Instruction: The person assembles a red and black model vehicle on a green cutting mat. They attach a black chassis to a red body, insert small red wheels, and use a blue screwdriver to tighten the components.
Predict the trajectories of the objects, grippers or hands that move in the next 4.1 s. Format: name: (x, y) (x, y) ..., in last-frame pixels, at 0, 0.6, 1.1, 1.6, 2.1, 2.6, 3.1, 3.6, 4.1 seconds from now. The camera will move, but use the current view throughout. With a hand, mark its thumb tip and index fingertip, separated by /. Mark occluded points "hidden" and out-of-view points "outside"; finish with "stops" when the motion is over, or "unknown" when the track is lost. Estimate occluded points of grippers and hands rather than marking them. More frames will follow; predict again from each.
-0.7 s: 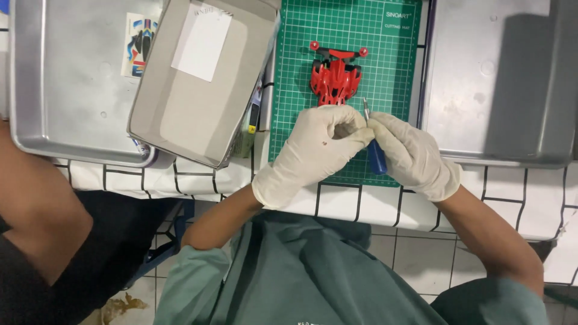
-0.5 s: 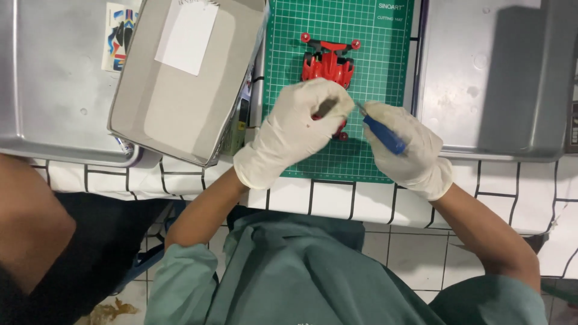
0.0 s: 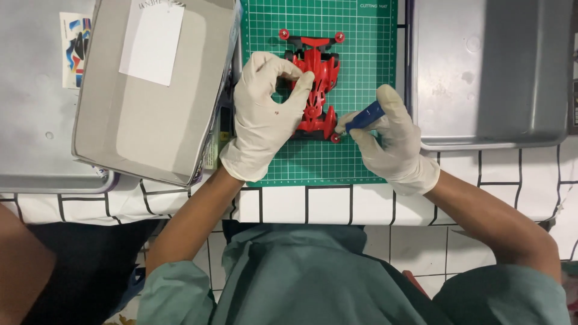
red and black model car: (312, 86) (307, 88) (306, 89) (307, 88) (318, 96) (323, 92) (321, 91) (328, 93) (312, 138)
blue screwdriver: (362, 119) (357, 127) (358, 132) (358, 138) (375, 125) (342, 141) (347, 138) (373, 147) (397, 80)
left hand: (306, 76)/(298, 78) (321, 92)/(294, 100) (320, 92)/(295, 98) (321, 91)/(294, 97) (330, 100)/(305, 105) (337, 121)/(318, 100) (338, 120)/(319, 101) (339, 130)/(323, 101) (306, 163)/(302, 143)
right hand: (354, 125)/(387, 92) (356, 134)/(378, 105) (369, 132)/(368, 114) (353, 136)/(364, 120) (366, 131)/(394, 104) (340, 147)/(357, 119) (337, 142)/(360, 122) (372, 144)/(390, 125) (385, 91)/(446, 51)

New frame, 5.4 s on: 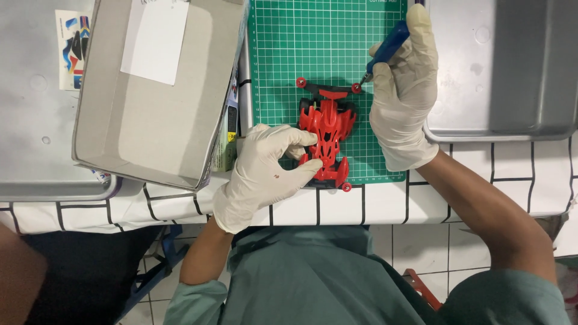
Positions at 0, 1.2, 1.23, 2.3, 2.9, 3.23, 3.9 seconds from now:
red and black model car: (325, 135) (325, 136) (324, 137) (321, 139) (320, 127) (321, 123) (322, 121)
blue screwdriver: (387, 51) (342, 63) (333, 63) (315, 56) (338, 88) (294, 151) (46, 151)
left hand: (318, 163)/(315, 145) (318, 164)/(313, 146) (318, 164)/(313, 146) (316, 166)/(310, 148) (323, 158)/(311, 124) (321, 143)/(313, 133) (54, 141)/(55, 173)
right hand: (379, 62)/(419, 20) (345, 67)/(365, 32) (337, 67)/(352, 33) (307, 63)/(311, 16) (336, 99)/(344, 91) (341, 166)/(327, 155) (344, 106)/(298, 102)

